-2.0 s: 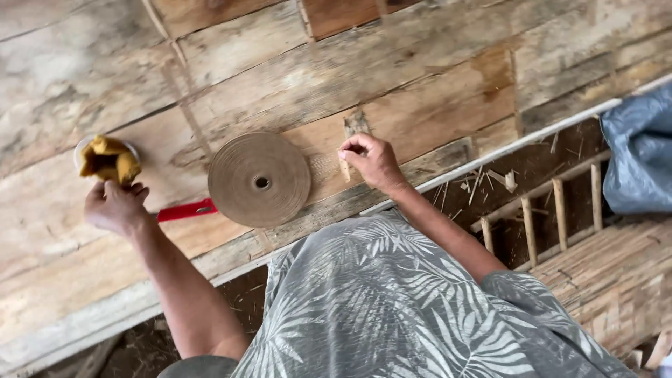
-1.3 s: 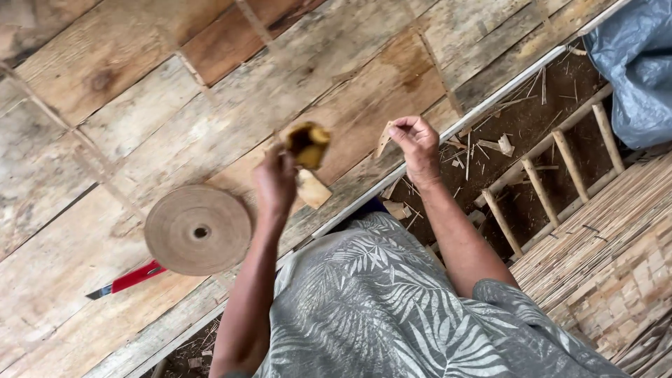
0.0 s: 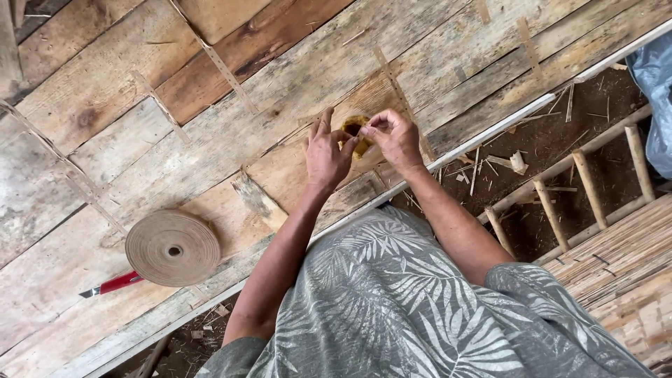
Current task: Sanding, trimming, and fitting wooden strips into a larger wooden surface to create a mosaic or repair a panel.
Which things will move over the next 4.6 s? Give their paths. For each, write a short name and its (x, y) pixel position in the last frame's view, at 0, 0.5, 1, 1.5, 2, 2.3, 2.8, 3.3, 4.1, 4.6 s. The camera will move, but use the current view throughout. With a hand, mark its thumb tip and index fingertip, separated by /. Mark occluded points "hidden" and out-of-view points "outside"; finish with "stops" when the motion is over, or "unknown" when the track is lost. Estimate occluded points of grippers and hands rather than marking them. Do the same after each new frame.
white cup with yellow sponge: (355, 133) (354, 132) (351, 130) (355, 133) (356, 133) (356, 132) (363, 131) (275, 132) (138, 155) (138, 155)
short strip of brown paper tape: (354, 136) (353, 129) hidden hidden hidden hidden hidden (349, 94) (284, 133) (281, 141)
left hand: (357, 141)/(354, 141) (349, 141)/(345, 141) (353, 136)/(338, 110) (353, 137)/(355, 112) (353, 135)/(351, 113) (353, 133)/(353, 111) (355, 132)/(351, 114) (273, 131)/(263, 122) (235, 139)/(237, 133) (262, 148)/(261, 137)
right hand: (361, 129)/(368, 121) (361, 131)/(362, 118) (361, 131)/(359, 118) (361, 131)/(359, 117) (365, 127)/(357, 113) (363, 124)/(355, 109) (394, 91)/(390, 74) (363, 92)/(376, 65) (291, 141)/(286, 122) (293, 144)/(285, 124)

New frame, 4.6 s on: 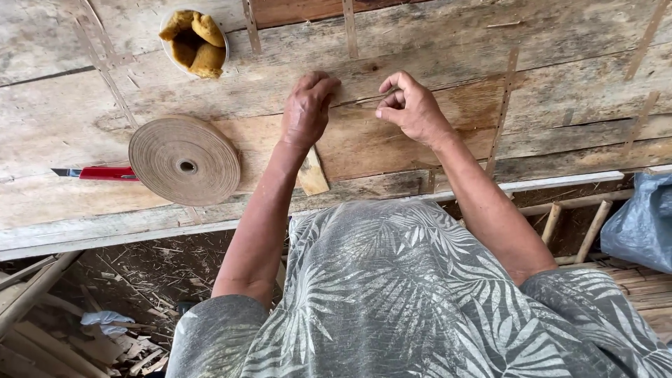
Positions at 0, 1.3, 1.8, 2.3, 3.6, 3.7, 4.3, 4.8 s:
left hand: (332, 95)/(339, 84) (349, 92)/(339, 82) (350, 94)/(337, 82) (349, 97)/(338, 84) (359, 133)/(345, 100) (360, 133)/(344, 99) (362, 133)/(339, 97) (348, 126)/(337, 98)
right hand: (379, 113)/(380, 88) (384, 99)/(395, 90) (383, 99)/(383, 91) (370, 138)/(377, 106) (384, 139)/(375, 103) (385, 137)/(377, 100) (391, 133)/(388, 98) (375, 119)/(367, 93)

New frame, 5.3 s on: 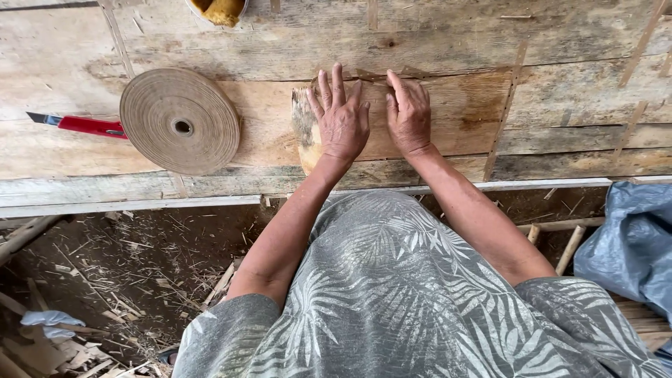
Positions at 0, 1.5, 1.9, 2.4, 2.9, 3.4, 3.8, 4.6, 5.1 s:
short strip of brown paper tape: (372, 78) (361, 72) (363, 75) (358, 72) (373, 73) (373, 73) (373, 73) hidden hidden
flat pale wood piece: (307, 131) (307, 131) (307, 131) (307, 131) (307, 131) (307, 131) (307, 131) (304, 118) (314, 116)
left hand: (367, 105)/(362, 82) (337, 86)/(357, 60) (337, 86)/(355, 59) (339, 92)/(354, 59) (345, 92)/(366, 62) (354, 93)/(367, 64) (367, 100)/(369, 65) (308, 134)/(289, 117) (316, 125)/(311, 114)
right hand: (391, 96)/(390, 72) (385, 92)/(369, 75) (389, 82)/(373, 63) (386, 91)/(363, 70) (397, 87)/(386, 69) (385, 94)/(374, 71) (402, 96)/(381, 73) (317, 146)/(315, 117) (319, 143)/(325, 111)

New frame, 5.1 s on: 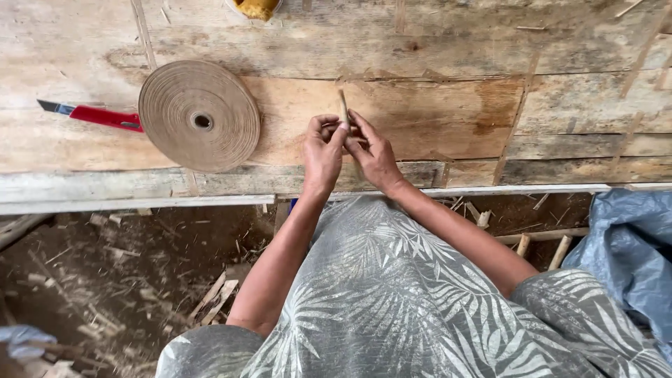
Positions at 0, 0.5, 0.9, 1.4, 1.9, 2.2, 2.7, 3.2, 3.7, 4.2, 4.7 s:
flat pale wood piece: (343, 116) (408, 168) (428, 110) (421, 91) (446, 106) (411, 89) (446, 118) (464, 96) (484, 103) (436, 106) outside
left hand: (342, 126)/(336, 115) (379, 123)/(380, 129) (345, 118)/(339, 98) (362, 97)/(359, 73) (364, 96)/(359, 72) (364, 95)/(359, 70) (363, 94)/(358, 71) (362, 94)/(357, 70) (360, 96)/(357, 71) (362, 97)/(357, 71) (370, 105)/(356, 77)
right hand: (343, 144)/(350, 112) (406, 154)/(392, 139) (414, 125)/(410, 93) (406, 112)/(395, 86) (428, 124)/(420, 98) (397, 107)/(392, 80) (427, 132)/(423, 106) (443, 113)/(443, 84) (464, 122)/(458, 96) (424, 124)/(418, 98) outside

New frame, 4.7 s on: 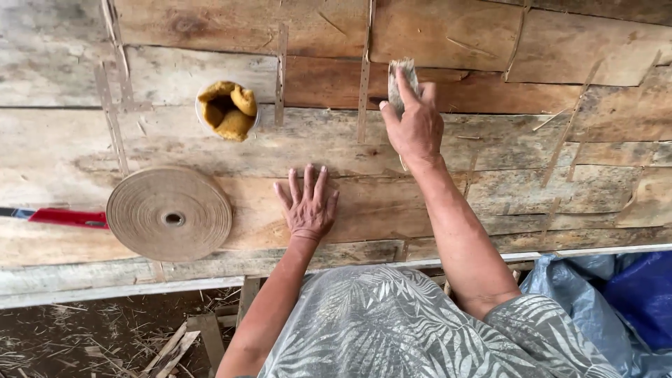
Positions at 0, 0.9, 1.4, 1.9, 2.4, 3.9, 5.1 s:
flat pale wood piece: (404, 100) (399, 155) (334, 195) (331, 192) (310, 204) (439, 256) (485, 219)
left hand: (336, 194)/(323, 168) (324, 189)/(320, 165) (292, 198)/(295, 180) (299, 199)/(298, 179) (293, 197)/(287, 181) (374, 244)/(366, 211) (450, 204)/(456, 180)
right hand: (385, 106)/(400, 69) (374, 172)/(381, 145) (325, 207)/(320, 183) (317, 205)/(319, 180) (297, 214)/(299, 189) (426, 264)/(419, 245) (472, 219)/(488, 198)

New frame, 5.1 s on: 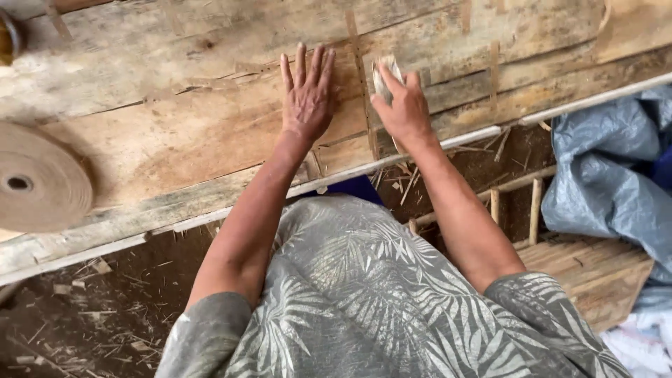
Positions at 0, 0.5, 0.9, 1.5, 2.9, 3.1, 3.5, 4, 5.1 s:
flat pale wood piece: (391, 92) (368, 61) (371, 88) (383, 138) outside outside outside outside outside
left hand: (339, 88)/(332, 53) (335, 79)/(317, 46) (335, 81)/(316, 49) (336, 78)/(318, 46) (334, 86)/(315, 52) (333, 86)/(313, 55) (331, 93)/(311, 64) (332, 100)/(312, 70) outside
right hand: (374, 98)/(385, 64) (351, 67)/(357, 28) (355, 96)/(365, 60) (370, 151)/(377, 122) outside outside outside outside outside

